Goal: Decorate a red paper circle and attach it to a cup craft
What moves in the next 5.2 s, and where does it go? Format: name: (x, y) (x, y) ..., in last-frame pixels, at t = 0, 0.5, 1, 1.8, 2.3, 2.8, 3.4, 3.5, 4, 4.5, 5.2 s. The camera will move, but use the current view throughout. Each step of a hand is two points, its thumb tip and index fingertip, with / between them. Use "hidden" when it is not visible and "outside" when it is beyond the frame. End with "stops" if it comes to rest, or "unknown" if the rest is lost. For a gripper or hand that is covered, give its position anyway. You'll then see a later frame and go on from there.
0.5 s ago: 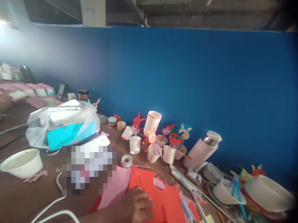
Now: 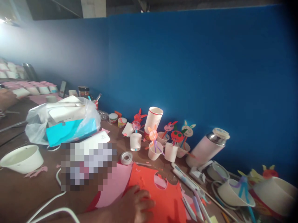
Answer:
left hand: outside/(149, 218) outside/(152, 214) outside/(155, 216) outside outside outside outside outside outside stops

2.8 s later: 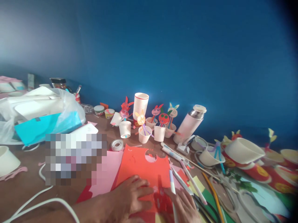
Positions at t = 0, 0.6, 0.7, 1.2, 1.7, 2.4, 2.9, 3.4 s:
white marker with purple cap: (174, 197) (174, 199) (174, 199) (192, 208) (183, 215) (191, 212) (181, 199) (180, 192)
left hand: outside/(151, 208) outside/(150, 208) outside/(150, 208) (140, 215)/(152, 208) (140, 215)/(153, 209) (143, 220)/(153, 209) (141, 217)/(154, 207) (142, 219)/(153, 204)
right hand: (169, 206)/(163, 187) (169, 205)/(164, 191) (169, 205)/(164, 192) (182, 210)/(176, 194) outside/(169, 203) outside/(174, 191) (177, 203)/(173, 187) (176, 214)/(176, 179)

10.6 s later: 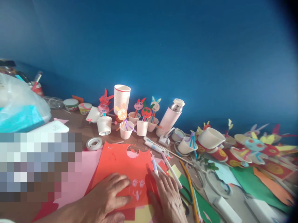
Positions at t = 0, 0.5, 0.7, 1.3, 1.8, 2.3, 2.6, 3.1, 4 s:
white marker with purple cap: (156, 171) (156, 171) (156, 171) (156, 171) (156, 170) (155, 170) (154, 182) (154, 182) (154, 179)
left hand: (119, 212)/(132, 202) (118, 213)/(132, 200) (117, 211)/(130, 202) (118, 211)/(132, 201) (120, 216)/(132, 201) (123, 219)/(132, 203) (122, 217)/(132, 204) (121, 216)/(132, 201) (117, 210)/(132, 202)
right hand: (154, 188)/(151, 171) (155, 188)/(152, 171) (155, 188)/(152, 171) (154, 188)/(151, 172) (154, 188)/(152, 172) (154, 186)/(151, 170) (153, 187)/(151, 173) (154, 187)/(150, 174) (156, 188)/(150, 177)

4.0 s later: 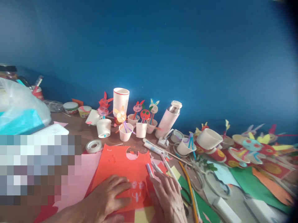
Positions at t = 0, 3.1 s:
red paper circle with drawn face: (137, 191) (130, 204)
left hand: (117, 213)/(132, 204) (127, 194)/(119, 207)
right hand: (155, 189)/(149, 179) (134, 206)/(135, 208)

